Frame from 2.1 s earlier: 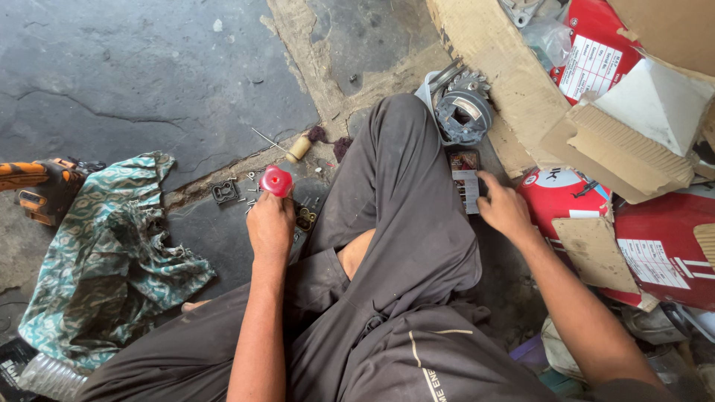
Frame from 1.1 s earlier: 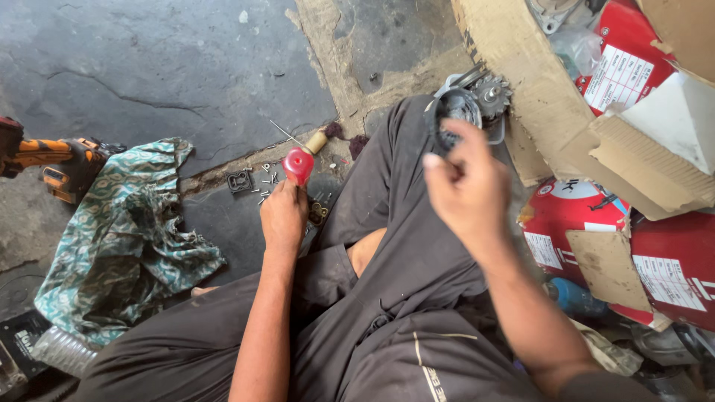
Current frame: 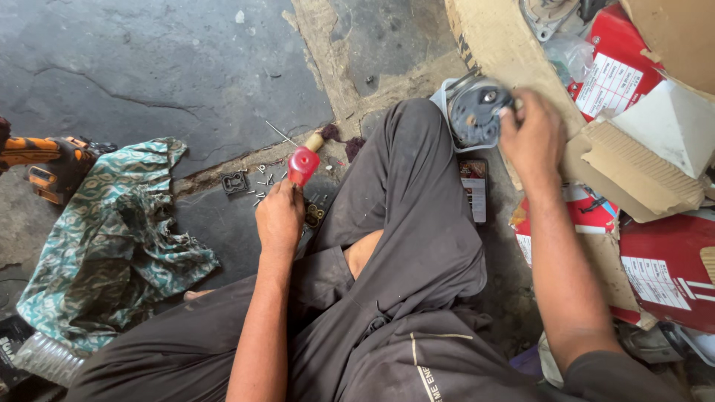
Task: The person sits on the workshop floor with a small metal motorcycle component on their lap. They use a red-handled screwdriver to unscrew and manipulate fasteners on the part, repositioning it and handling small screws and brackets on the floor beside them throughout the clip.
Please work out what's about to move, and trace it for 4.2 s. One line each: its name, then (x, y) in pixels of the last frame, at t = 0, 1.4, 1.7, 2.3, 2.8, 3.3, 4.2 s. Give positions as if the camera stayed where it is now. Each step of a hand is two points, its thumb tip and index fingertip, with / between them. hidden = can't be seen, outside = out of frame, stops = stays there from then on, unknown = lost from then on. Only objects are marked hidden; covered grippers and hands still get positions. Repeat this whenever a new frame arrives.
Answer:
red-handled screwdriver: (301, 171) (316, 162) (305, 155) (302, 151) (306, 167) (311, 172) (310, 159)
left hand: (298, 189)/(291, 191) (301, 180)/(297, 179) (299, 178)/(293, 181) (298, 172)/(292, 173) (314, 182)/(304, 188) (321, 183)/(311, 192) (314, 179)/(306, 184)
right hand: (508, 110)/(520, 89) (457, 183)/(499, 159) (458, 186)/(492, 159) (458, 179)/(492, 153) (466, 185)/(502, 168) (473, 189)/(505, 170) (472, 185)/(498, 166)

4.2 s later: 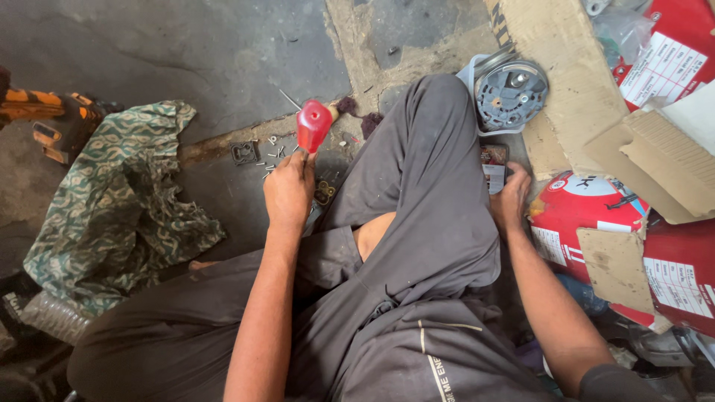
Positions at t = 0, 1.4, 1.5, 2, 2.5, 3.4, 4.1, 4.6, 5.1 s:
red-handled screwdriver: (311, 134) (291, 76) (308, 66) (305, 65) (300, 45) (292, 7) (311, 6) stops
small metal motorcycle component with brass fittings: (323, 193) (328, 140) (328, 140) (323, 136) (322, 131) (321, 120) (321, 113) stops
left hand: (313, 156)/(305, 161) (313, 122)/(309, 112) (309, 121)/(308, 111) (304, 116)/(303, 106) (305, 111)/(302, 102) (303, 101)/(299, 87) (306, 91)/(304, 78) stops
right hand: (482, 172)/(512, 154) (324, 63)/(316, 61) (320, 70)/(311, 47) (330, 76)/(298, 50) (333, 43)/(305, 41) (326, 20)/(309, 18) (333, 18)/outside (334, 17)/outside outside

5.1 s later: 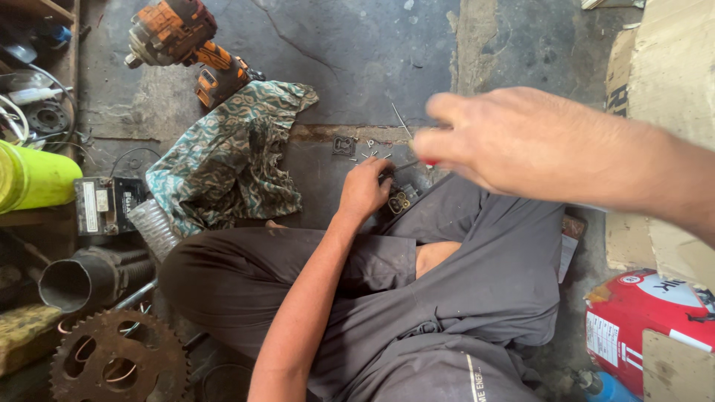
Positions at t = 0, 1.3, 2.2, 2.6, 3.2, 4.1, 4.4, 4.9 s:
red-handled screwdriver: (428, 161) (421, 155) (438, 148) (438, 146) (444, 148) (451, 155) (447, 159) (517, 153)
left hand: (390, 181)/(392, 168) (394, 175)/(395, 165) (396, 174)/(398, 164) (398, 173)/(398, 164) (399, 170)/(399, 162) (399, 170)/(400, 161) (399, 171)/(399, 161) (403, 165)/(393, 163)
right hand: (458, 164)/(447, 155) (472, 160)/(448, 154) (451, 171)/(431, 138) (449, 174)/(459, 134) (462, 166)/(434, 156) (423, 163)/(429, 160) (424, 165)/(427, 156) (487, 163)/(481, 159)

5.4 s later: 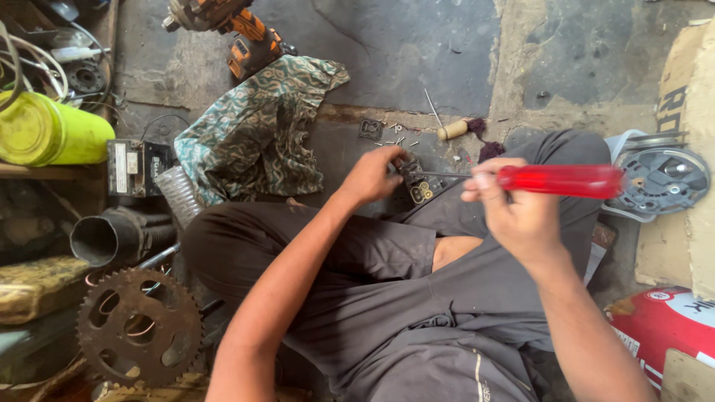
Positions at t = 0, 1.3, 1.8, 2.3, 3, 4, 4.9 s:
red-handled screwdriver: (514, 178) (447, 148) (449, 134) (466, 131) (483, 143) (449, 122) (443, 127)
small metal motorcycle component with brass fittings: (417, 184) (416, 180) (419, 175) (418, 173) (419, 174) stops
left hand: (398, 176)/(403, 157) (408, 163)/(405, 161) (409, 175)/(403, 154) (407, 171)/(403, 152) (408, 170)/(405, 150) (414, 168)/(409, 149) (414, 165)/(407, 150)
right hand: (481, 173)/(479, 173) (432, 166)/(450, 119) (472, 107)/(452, 110) (482, 119)/(457, 130) (482, 120)/(469, 153) (486, 99)/(464, 103) (475, 107)/(455, 121)

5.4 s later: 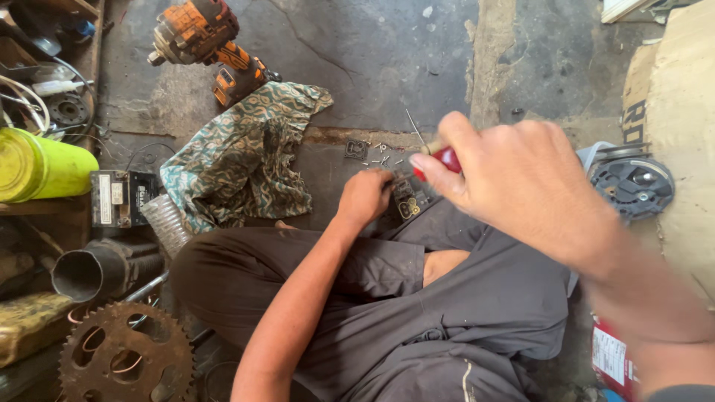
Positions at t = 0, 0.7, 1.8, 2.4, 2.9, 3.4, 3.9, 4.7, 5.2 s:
red-handled screwdriver: (436, 163) (416, 185) (420, 175) (423, 181) (426, 186) (422, 180) hidden hidden hidden
small metal motorcycle component with brass fittings: (407, 199) (408, 208) stops
left hand: (392, 187)/(391, 182) (392, 195)/(392, 180) (396, 200)/(392, 186) stops
right hand: (434, 171)/(463, 154) (439, 208)/(421, 212) (428, 192)/(430, 153) (454, 194)/(421, 190) (443, 214)/(452, 211) (448, 203)/(425, 205) (444, 206)/(427, 213) (422, 223)/(396, 175) (458, 208)/(440, 198)

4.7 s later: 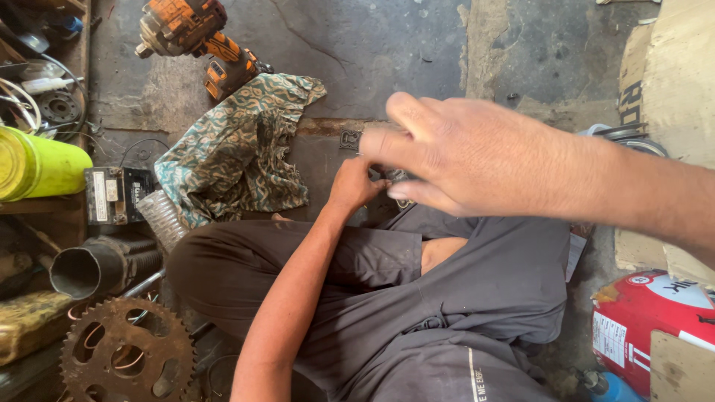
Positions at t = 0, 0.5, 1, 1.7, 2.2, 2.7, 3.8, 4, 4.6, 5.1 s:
red-handled screwdriver: hidden hidden hidden (413, 168) (436, 178) (450, 171) (503, 124) (489, 119) (467, 79) (467, 79)
small metal motorcycle component with brass fittings: (399, 189) (403, 192) (404, 193) (404, 190) (402, 194) (404, 191) (405, 178) stops
left hand: (389, 182)/(382, 168) (391, 185)/(381, 169) (391, 185)/(383, 168) (385, 178)/(387, 168) (384, 177)/(385, 167) (388, 177)/(389, 166) (403, 182)/(389, 147) (403, 183)/(394, 158) (367, 128)/(361, 128) (373, 154)/(364, 130)
right hand: (404, 198)/(378, 150) (439, 181)/(421, 171) (434, 187)/(396, 162) (428, 186)/(401, 164) (395, 170)/(408, 168) (402, 171)/(412, 168) (463, 99)/(462, 104) (453, 97)/(446, 96) (420, 146)/(415, 140) (419, 155)/(417, 153)

